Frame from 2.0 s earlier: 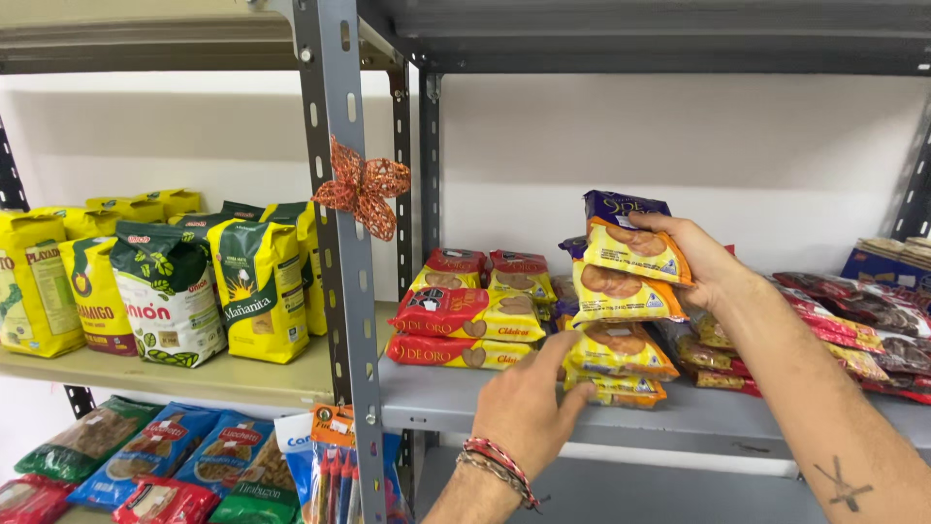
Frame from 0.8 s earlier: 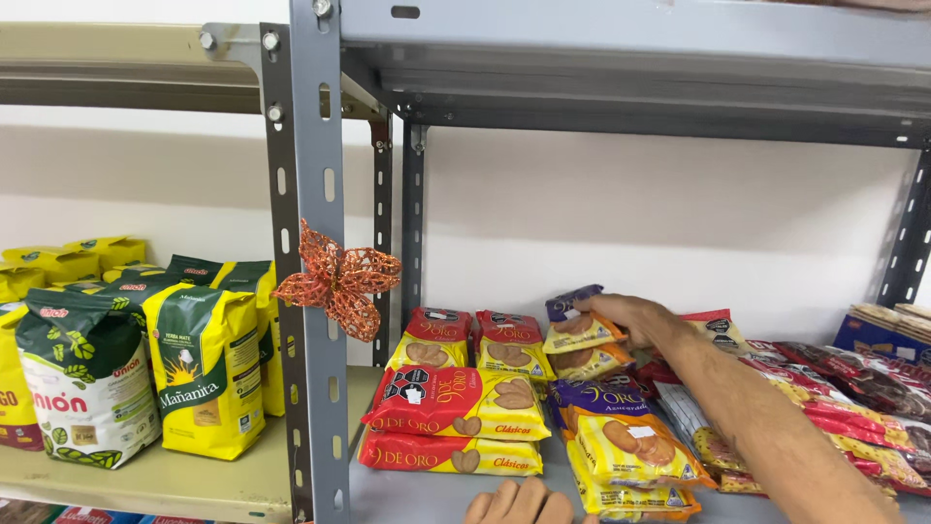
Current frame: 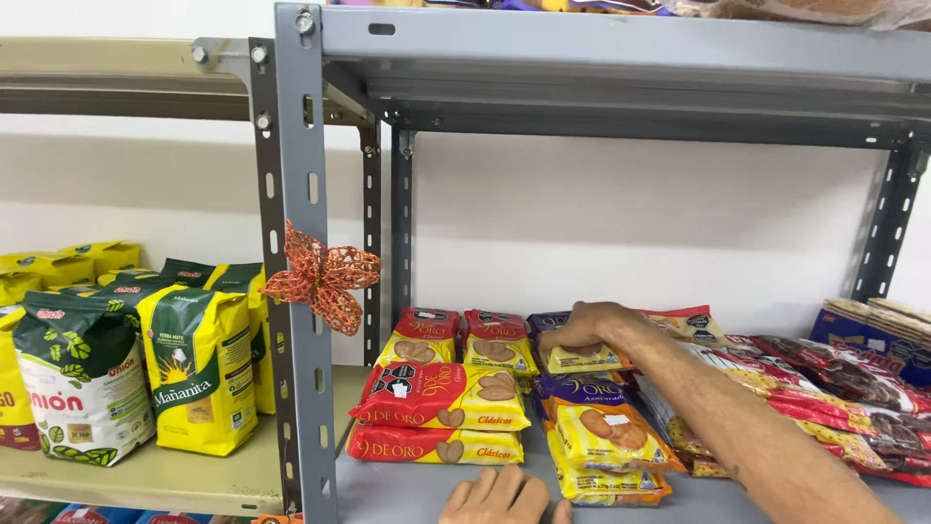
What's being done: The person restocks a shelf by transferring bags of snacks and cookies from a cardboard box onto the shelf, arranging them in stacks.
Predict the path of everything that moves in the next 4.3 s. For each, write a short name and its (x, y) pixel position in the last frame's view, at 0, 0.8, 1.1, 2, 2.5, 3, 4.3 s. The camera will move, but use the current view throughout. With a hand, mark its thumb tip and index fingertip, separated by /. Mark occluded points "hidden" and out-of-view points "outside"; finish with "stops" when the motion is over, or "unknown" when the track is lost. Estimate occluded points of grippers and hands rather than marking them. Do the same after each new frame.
stack of purple and yellow cookie packs: (604, 432) (604, 441) (594, 445) (601, 444) (616, 443) (634, 445) (610, 447)
left hand: (568, 498)/(530, 508) (609, 498)/(572, 398) (606, 496)/(571, 424) (604, 496)/(576, 418) (605, 501)/(567, 422) (604, 507)/(576, 439) (610, 513)/(550, 492)
right hand: (536, 349)/(572, 341) (568, 400)/(605, 403) (558, 349)/(602, 307) (561, 363)/(586, 317) (569, 404)/(597, 393) (575, 408)/(628, 415) (551, 300)/(586, 299)

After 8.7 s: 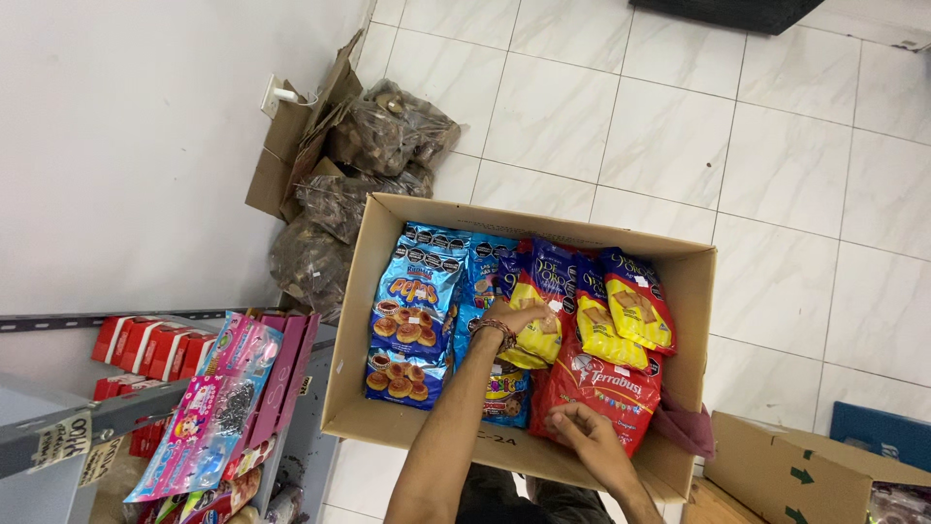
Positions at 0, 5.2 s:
right hand: (554, 417)/(548, 416) outside

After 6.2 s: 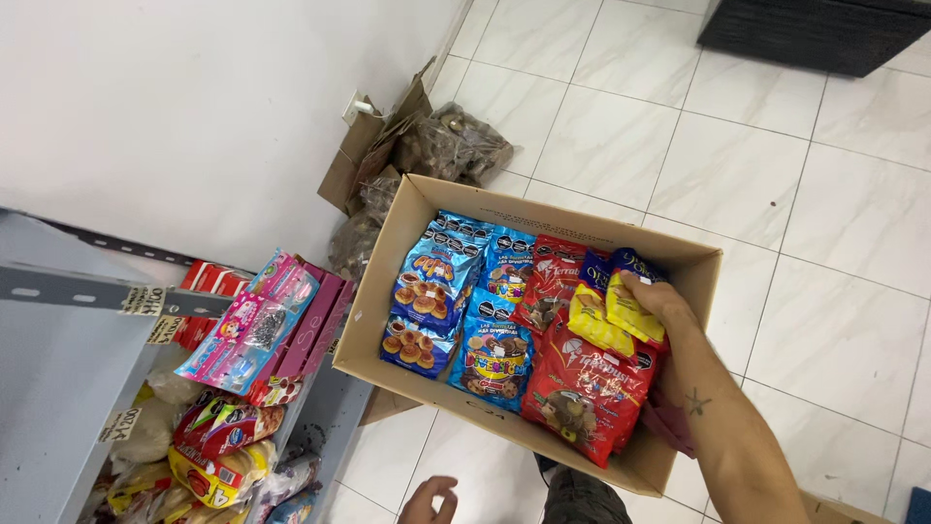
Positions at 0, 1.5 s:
pair of blue, yellow and red 9 de Oro bags: (615, 301) (574, 325)
left hand: (456, 494)/(459, 476) (572, 341)/(551, 323)
right hand: (613, 274)/(647, 298) (577, 320)/(601, 298)

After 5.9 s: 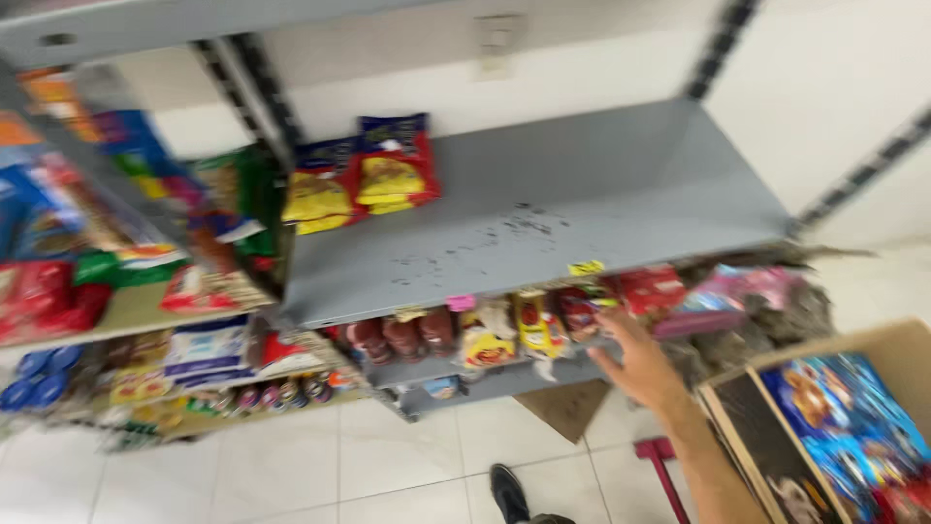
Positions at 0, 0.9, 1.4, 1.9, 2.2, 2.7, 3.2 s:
red Terrabusi cookie bag: hidden outside outside outside outside (900, 489) (896, 490)
right hand: (588, 352)/(594, 316) outside outside outside outside outside outside

